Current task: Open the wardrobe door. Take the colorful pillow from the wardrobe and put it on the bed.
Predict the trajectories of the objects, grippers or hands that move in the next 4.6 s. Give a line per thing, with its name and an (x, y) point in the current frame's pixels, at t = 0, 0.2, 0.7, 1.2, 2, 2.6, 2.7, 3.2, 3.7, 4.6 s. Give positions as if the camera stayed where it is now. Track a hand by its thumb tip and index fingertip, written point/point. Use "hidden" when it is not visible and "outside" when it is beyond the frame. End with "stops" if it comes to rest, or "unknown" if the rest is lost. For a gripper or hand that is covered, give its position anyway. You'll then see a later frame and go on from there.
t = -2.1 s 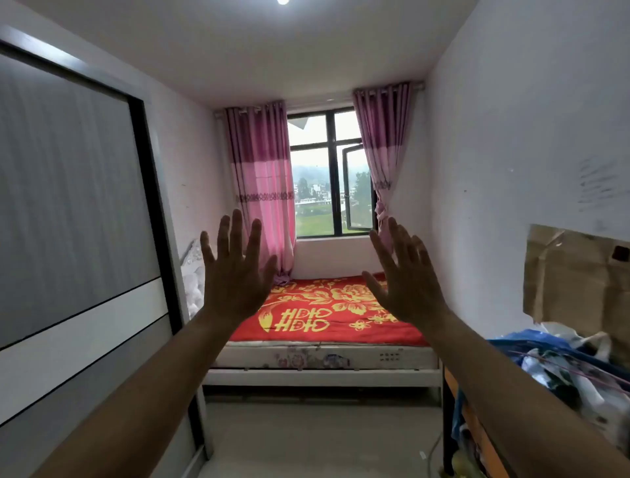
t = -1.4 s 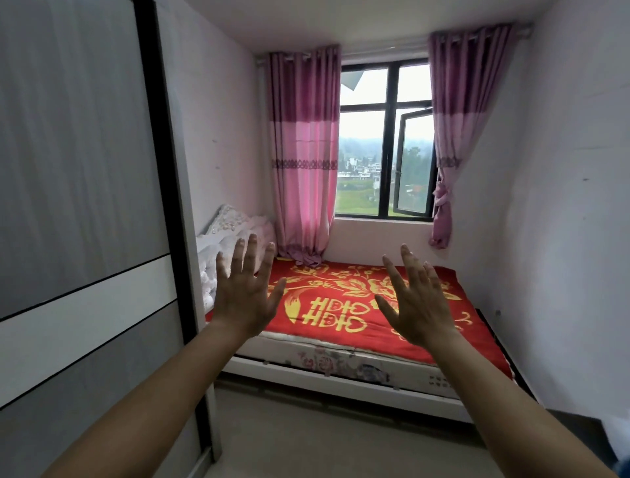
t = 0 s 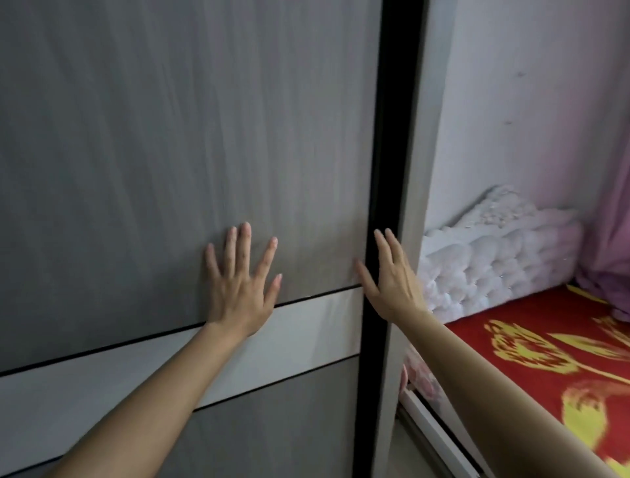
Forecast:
grey sliding wardrobe door with white stripe: (187, 227) (187, 227) (230, 245) (199, 254) (31, 273) outside outside outside outside outside
left hand: (277, 276)/(269, 238) (280, 277)/(269, 242) (278, 273)/(271, 240) (256, 277)/(235, 246) (129, 304)/(90, 274) outside outside outside outside (214, 358)/(212, 329)
right hand: (360, 264)/(379, 231) (351, 245)/(376, 232) (356, 256)/(376, 238) (331, 262)/(354, 242) (230, 292)/(255, 262) (120, 338)/(136, 293) (99, 345)/(115, 298) (13, 368)/(26, 314) outside (275, 352)/(280, 325)

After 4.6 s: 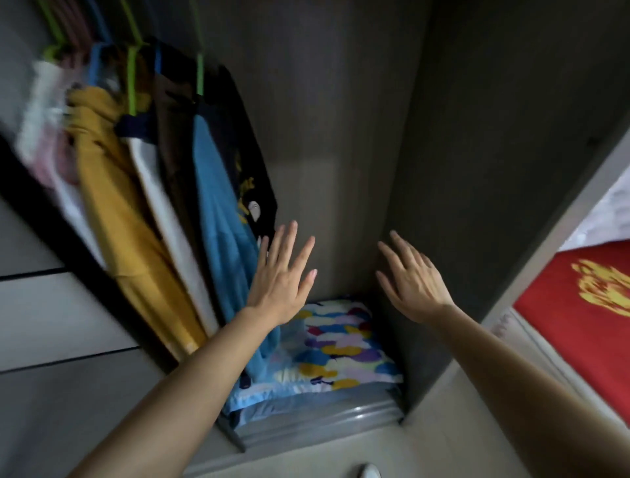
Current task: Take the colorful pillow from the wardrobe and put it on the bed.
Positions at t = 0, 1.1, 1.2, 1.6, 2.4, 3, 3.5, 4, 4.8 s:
colorful feather-patterned pillow: (315, 350) (315, 350) (315, 350) (317, 344) (323, 332) (335, 350) (377, 386) outside outside
left hand: (313, 270)/(309, 239) (306, 378)/(301, 355) (305, 387)/(300, 359) unknown
right hand: (380, 272)/(385, 243) (330, 376)/(335, 350) (328, 381)/(331, 353) unknown

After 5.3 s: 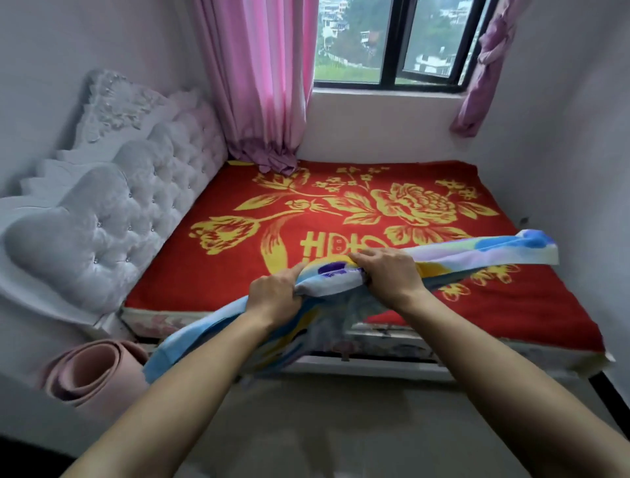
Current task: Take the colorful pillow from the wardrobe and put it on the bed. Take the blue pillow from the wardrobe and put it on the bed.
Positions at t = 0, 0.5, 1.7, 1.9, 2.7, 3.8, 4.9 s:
colorful feather-patterned pillow: (335, 296) (280, 238) (254, 216) (242, 240) (236, 255) (223, 242) (223, 242)
left hand: (301, 284)/(307, 255) (249, 206)/(250, 191) (202, 184)/(202, 183) (200, 203)/(195, 205) (181, 232)/(180, 233) (187, 242)/(178, 238) (246, 85)/(247, 64)
right hand: (363, 269)/(348, 252) (292, 195)/(283, 184) (233, 200)/(247, 196) (225, 224)/(236, 222) (234, 238)/(251, 245) (221, 245)/(235, 238) (297, 99)/(316, 74)

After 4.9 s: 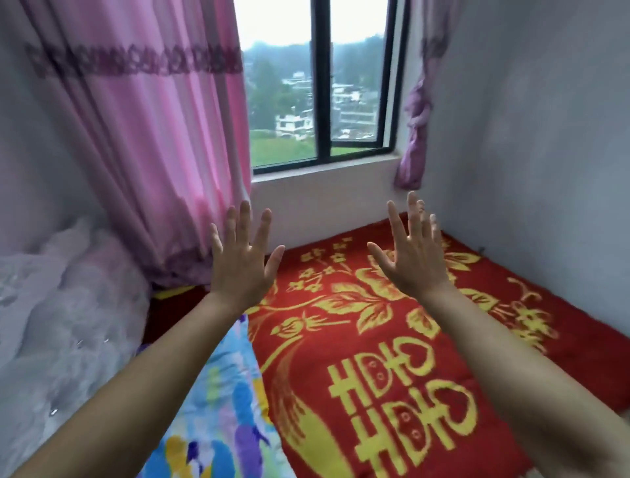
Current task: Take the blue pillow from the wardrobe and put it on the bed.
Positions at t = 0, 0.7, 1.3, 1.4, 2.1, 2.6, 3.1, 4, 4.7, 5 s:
left hand: (281, 249)/(265, 212) outside unknown
right hand: (372, 246)/(393, 205) outside unknown

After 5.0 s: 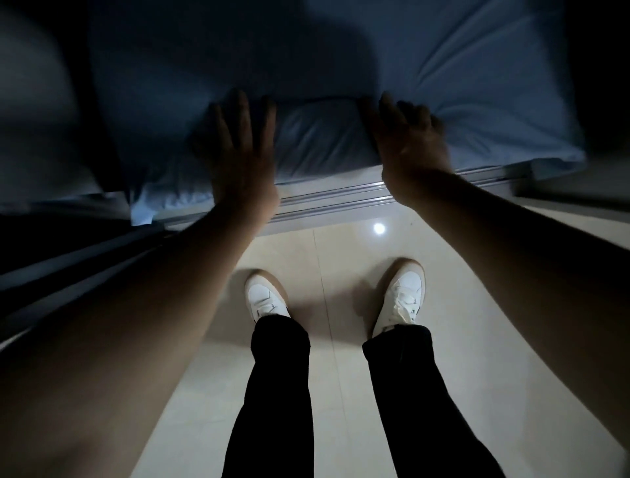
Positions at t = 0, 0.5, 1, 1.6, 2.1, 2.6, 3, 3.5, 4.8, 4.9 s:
plain blue pillow: (330, 89) (375, 173) (481, 386) hidden hidden hidden hidden hidden hidden hidden
left hand: (268, 184)/(267, 103) (290, 266)/(304, 191) unknown
right hand: (396, 145)/(371, 93) (503, 247)/(451, 159) unknown

